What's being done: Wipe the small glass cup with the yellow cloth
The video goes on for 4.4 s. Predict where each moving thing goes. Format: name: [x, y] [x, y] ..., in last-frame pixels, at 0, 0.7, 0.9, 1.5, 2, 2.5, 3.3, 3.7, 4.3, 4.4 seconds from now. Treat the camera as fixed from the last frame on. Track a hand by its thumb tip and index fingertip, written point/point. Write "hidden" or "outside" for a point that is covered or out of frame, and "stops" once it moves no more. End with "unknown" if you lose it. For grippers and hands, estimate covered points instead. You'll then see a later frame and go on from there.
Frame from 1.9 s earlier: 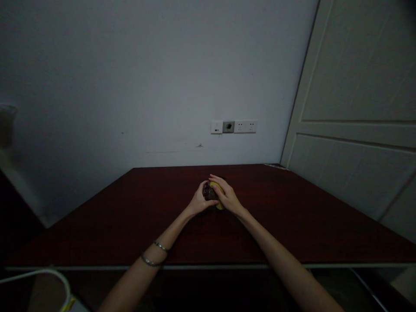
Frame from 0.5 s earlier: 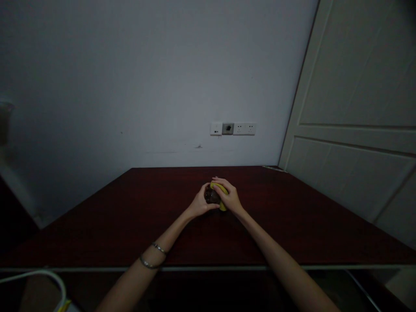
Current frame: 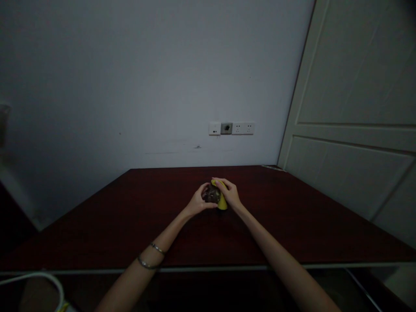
small clear glass cup: [211, 194] [210, 190] [209, 190] [208, 190] [209, 192] [209, 191] [206, 188] [206, 189] [211, 186] [210, 186]
left hand: [217, 206]/[211, 184] [215, 198]/[212, 186] [215, 197]/[212, 187] [215, 197]/[210, 189] [215, 201]/[209, 188] [215, 198]/[208, 187] [211, 190]/[210, 188] [209, 189]/[211, 193] [208, 194]/[207, 187] [210, 195]/[205, 182]
right hand: [217, 183]/[213, 180] [218, 182]/[215, 179] [217, 186]/[213, 182] [213, 189]/[210, 185] [213, 188]/[211, 184] [215, 186]/[212, 182] [215, 190]/[213, 177] [208, 201]/[213, 177] [212, 188]/[219, 174] [212, 188]/[219, 175]

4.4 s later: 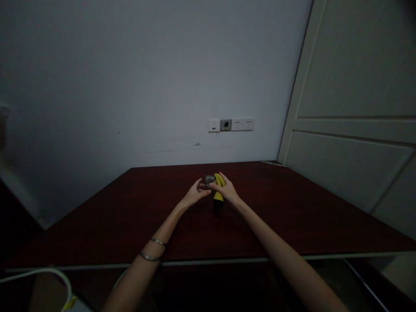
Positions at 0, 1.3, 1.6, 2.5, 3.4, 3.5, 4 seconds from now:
small clear glass cup: [210, 182] [209, 188] [208, 188] [211, 192] [207, 188] stops
left hand: [210, 191]/[205, 179] [217, 199]/[209, 180] [216, 198]/[209, 181] [217, 204]/[211, 181] [215, 195]/[209, 183] stops
right hand: [211, 184]/[218, 172] [216, 180]/[212, 175] [213, 185]/[209, 179] [211, 182]/[208, 179] [211, 187]/[206, 183] [209, 189]/[205, 184] [209, 190]/[204, 186]

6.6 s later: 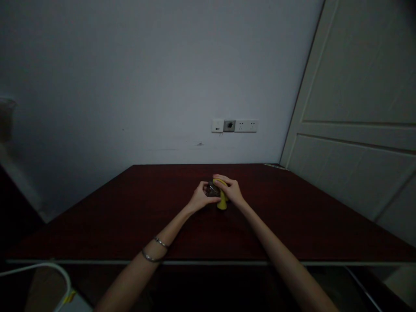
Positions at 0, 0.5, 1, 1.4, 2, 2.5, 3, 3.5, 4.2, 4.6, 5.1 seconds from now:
left hand: [219, 200]/[211, 186] [213, 187]/[211, 184] [210, 184]/[214, 187] [216, 197]/[209, 179] [218, 198]/[211, 181] [220, 202]/[214, 181] [217, 200]/[211, 180] [220, 203]/[213, 182] [219, 203]/[212, 183] [216, 195]/[210, 182] [216, 193]/[210, 183]
right hand: [215, 182]/[213, 178] [213, 195]/[213, 175] [210, 196]/[214, 177] [214, 185]/[216, 179] [219, 179]/[215, 178] [220, 178]/[217, 178] [213, 189]/[209, 183] [217, 181]/[213, 178] [216, 178]/[213, 178] [213, 185]/[208, 181] [213, 185]/[210, 180]

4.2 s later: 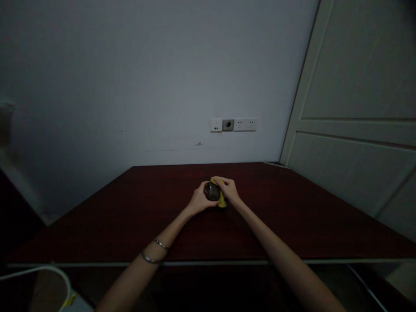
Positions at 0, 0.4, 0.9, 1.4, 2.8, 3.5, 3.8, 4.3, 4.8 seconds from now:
small clear glass cup: [212, 192] [207, 188] [206, 188] [207, 189] [207, 188] [207, 186] [204, 183] [206, 187] [207, 187]
yellow cloth: [222, 194] [217, 189] [217, 190] [214, 187] [217, 189] stops
left hand: [219, 203]/[211, 183] [215, 195]/[209, 182] [215, 193]/[210, 183] [215, 198]/[211, 182] [215, 196]/[210, 182] [214, 192]/[210, 182] [209, 186]/[209, 184] [204, 184]/[209, 189] [214, 195]/[210, 182]
right hand: [215, 178]/[212, 178] [212, 186]/[207, 182] [212, 185]/[209, 180] [209, 188]/[205, 186] [209, 182]/[206, 179] [217, 178]/[213, 175] [209, 194]/[211, 174] [207, 194]/[211, 175] [210, 185]/[211, 180]

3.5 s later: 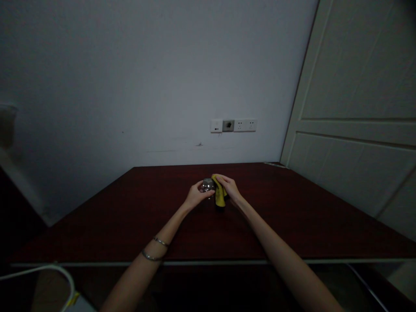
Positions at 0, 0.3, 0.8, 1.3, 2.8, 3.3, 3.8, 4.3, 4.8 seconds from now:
left hand: [214, 192]/[210, 182] [209, 186]/[209, 184] [205, 184]/[209, 189] [214, 195]/[211, 183] [216, 202]/[211, 181] [217, 202]/[210, 180] unknown
right hand: [217, 178]/[214, 176] [209, 194]/[211, 174] [208, 194]/[211, 175] [210, 186]/[212, 180] [212, 186]/[207, 181] [214, 181]/[210, 178] [208, 190]/[204, 186] [213, 185]/[210, 182] [213, 184]/[210, 181]

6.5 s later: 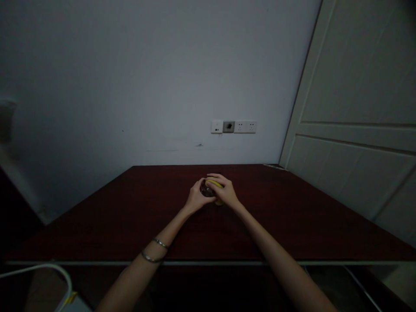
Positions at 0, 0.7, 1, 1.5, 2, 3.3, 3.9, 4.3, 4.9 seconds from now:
yellow cloth: [216, 187] [217, 190] [217, 191] [221, 193] [217, 195] [220, 198] [223, 195] stops
left hand: [215, 198]/[207, 179] [215, 193]/[210, 181] [215, 195]/[209, 182] [216, 194]/[213, 184] [213, 189]/[213, 191] [217, 198]/[214, 184] stops
right hand: [210, 183]/[206, 180] [212, 185]/[209, 181] [211, 186]/[209, 181] [217, 185]/[214, 176] [210, 202]/[213, 177] [218, 181]/[217, 182] [218, 183]/[216, 179] stops

